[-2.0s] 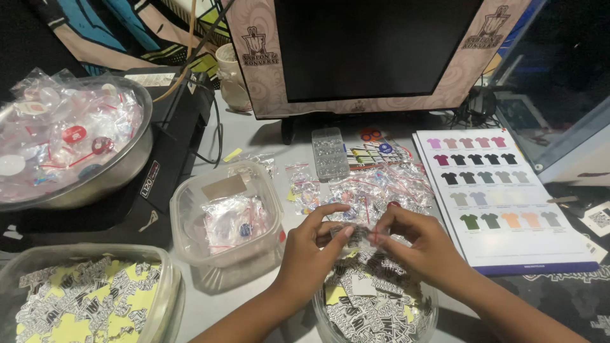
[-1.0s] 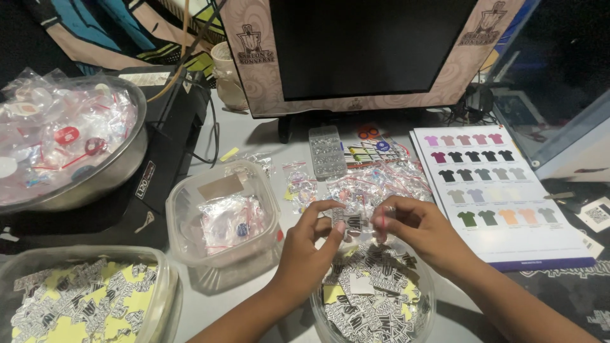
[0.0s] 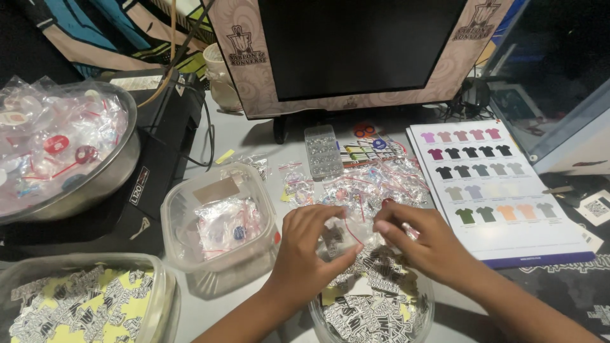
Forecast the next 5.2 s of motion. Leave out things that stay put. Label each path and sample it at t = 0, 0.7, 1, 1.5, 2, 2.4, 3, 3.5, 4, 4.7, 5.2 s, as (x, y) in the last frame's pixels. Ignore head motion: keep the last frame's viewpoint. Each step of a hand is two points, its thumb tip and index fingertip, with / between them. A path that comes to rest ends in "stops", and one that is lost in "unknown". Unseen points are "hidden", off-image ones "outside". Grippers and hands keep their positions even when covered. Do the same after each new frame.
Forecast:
small clear zip bag: (343, 234) (344, 235) (343, 235) (344, 237) (346, 238) (352, 242) (357, 250) (363, 252) (362, 250) (359, 245) (356, 232)
black and white logo sticker: hidden hidden (382, 266) (385, 214) (373, 217) (378, 221) (378, 234) hidden hidden hidden hidden
left hand: (359, 250)/(345, 216) (359, 247)/(344, 215) (357, 248)/(344, 215) (364, 254)/(349, 217) (362, 249)/(347, 223) (367, 255)/(351, 223) (370, 259)/(355, 231) (376, 262)/(361, 236) (379, 262)/(363, 226) (373, 259)/(356, 223) (343, 235)/(333, 209)
right hand: (378, 226)/(376, 236) (382, 293)/(389, 272) (386, 287)/(370, 262) (377, 235)/(375, 210) (369, 235)/(376, 230) (367, 232)/(375, 226) (360, 242)/(373, 246) (366, 251)/(372, 252) (365, 247)/(361, 244) (369, 242)/(365, 241) (377, 230)/(380, 225)

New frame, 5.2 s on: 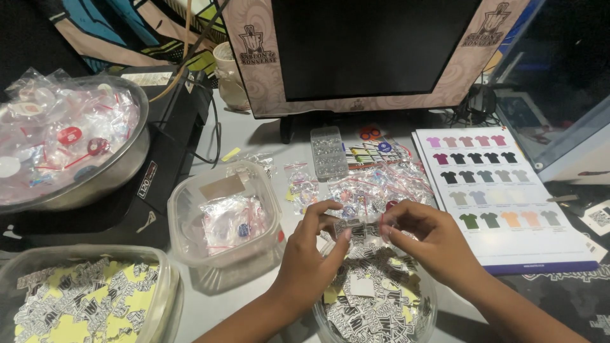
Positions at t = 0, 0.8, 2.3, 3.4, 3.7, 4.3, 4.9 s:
small clear zip bag: (360, 233) (361, 236) (394, 190) (391, 219) (391, 219) (391, 219) hidden
small clear zip bag: hidden hidden hidden hidden hidden (249, 183) (305, 219)
left hand: (348, 236)/(339, 210) (355, 239)/(344, 214) (341, 229)/(344, 220) (244, 199)/(233, 200) (254, 235)/(235, 223) (246, 182)/(253, 182) (307, 207)/(301, 211)
right hand: (382, 231)/(385, 227) (380, 233)/(388, 235) (421, 187)/(415, 182) (421, 187)/(429, 169) (413, 191)/(420, 175) (407, 197)/(416, 178) (398, 216)/(391, 213)

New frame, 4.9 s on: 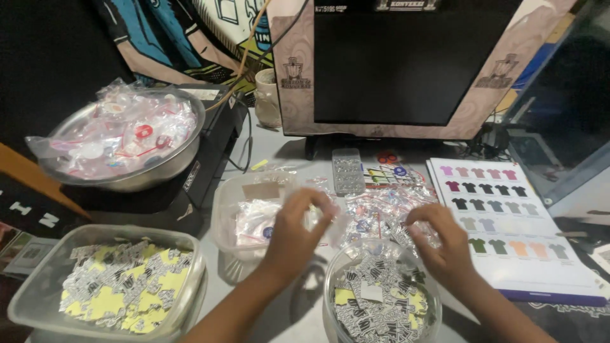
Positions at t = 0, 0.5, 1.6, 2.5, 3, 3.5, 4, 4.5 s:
small clear zip bag: (330, 219) (367, 247) (377, 259) (373, 254) (374, 256) (369, 251) stops
left hand: (333, 208)/(327, 212) (368, 249)/(356, 240) (388, 281)/(385, 240) (389, 277)/(377, 237) (391, 270)/(379, 239) (382, 260)/(372, 238) stops
right hand: (412, 229)/(406, 226) (388, 246)/(385, 246) (388, 249)/(392, 256) (385, 247)/(384, 251) (386, 246)/(388, 252) (379, 276)/(381, 257) (377, 282)/(377, 259) (386, 259)/(385, 258)

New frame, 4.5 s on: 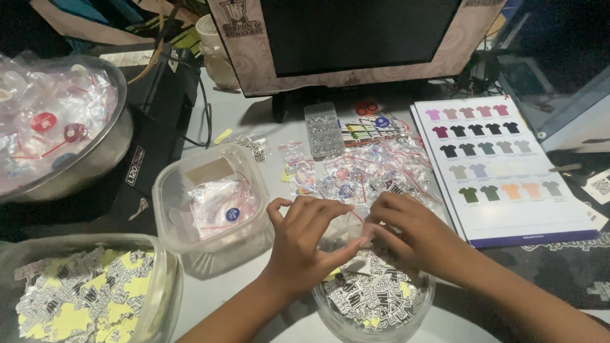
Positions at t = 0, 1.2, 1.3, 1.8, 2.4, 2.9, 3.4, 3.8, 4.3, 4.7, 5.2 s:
small clear zip bag: (345, 230) (352, 224) (351, 224) (357, 229) (366, 241) (368, 242) (369, 240) (360, 236) stops
left hand: (367, 240)/(349, 215) (359, 229)/(350, 204) (362, 229)/(348, 206) (365, 233)/(354, 213) (380, 242)/(366, 222) (380, 246)/(367, 220) (382, 249)/(364, 222) (351, 230)/(348, 234) (355, 231)/(351, 221) (355, 230)/(350, 220) (358, 233)/(354, 217)
right hand: (370, 231)/(368, 229) (370, 228)/(368, 223) (372, 223)/(370, 223) (370, 226)/(375, 226) (372, 236)/(361, 227) (371, 241)/(365, 235) (369, 239)/(364, 237) (364, 243)/(358, 233) (370, 234)/(375, 230) stops

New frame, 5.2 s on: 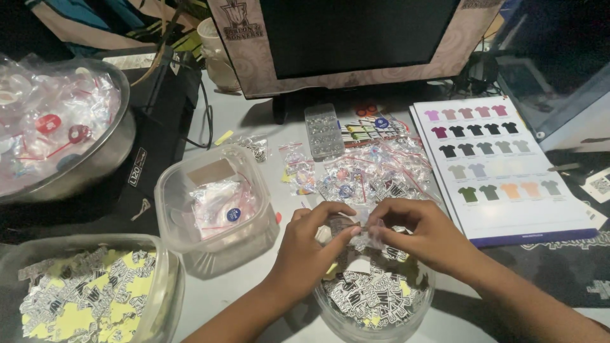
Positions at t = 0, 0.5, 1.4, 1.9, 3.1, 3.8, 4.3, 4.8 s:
small clear zip bag: (362, 232) (359, 231) (346, 216) (353, 229) (361, 240) (365, 240) (364, 240) (360, 239)
left hand: (357, 231)/(353, 216) (369, 249)/(365, 209) (353, 230)/(341, 200) (368, 243)/(353, 212) (373, 252)/(364, 223) stops
right hand: (372, 233)/(368, 230) (369, 231)/(361, 216) (377, 229)/(376, 226) (374, 225)/(376, 213) (361, 240)/(369, 237) (361, 245)/(366, 233) (368, 242)/(367, 234) (365, 244)/(364, 239)

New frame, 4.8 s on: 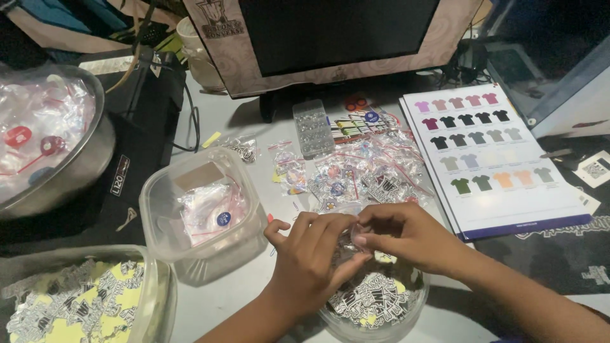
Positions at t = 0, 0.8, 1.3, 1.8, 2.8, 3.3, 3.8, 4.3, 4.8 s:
small clear zip bag: (351, 239) (353, 224) (352, 218) (351, 227) (331, 221) (336, 222) (336, 224) (344, 228) (351, 233)
black and white logo sticker: hidden hidden hidden hidden (358, 232) (369, 213) (358, 218) (355, 225) (361, 230)
left hand: (365, 253)/(351, 225) (341, 225)/(342, 211) (333, 220)/(335, 208) (365, 249)/(356, 212) (348, 232)/(330, 199) (353, 234)/(334, 202) (355, 235)/(333, 204) (354, 237)/(341, 210) (359, 245)/(349, 217)
right hand: (356, 243)/(355, 238) (367, 218)/(375, 217) (370, 210)/(366, 212) (360, 233)/(358, 223) (357, 240)/(367, 232) (374, 210)/(378, 197) (367, 225)/(364, 197) (365, 227)/(361, 218) (358, 233)/(353, 234)

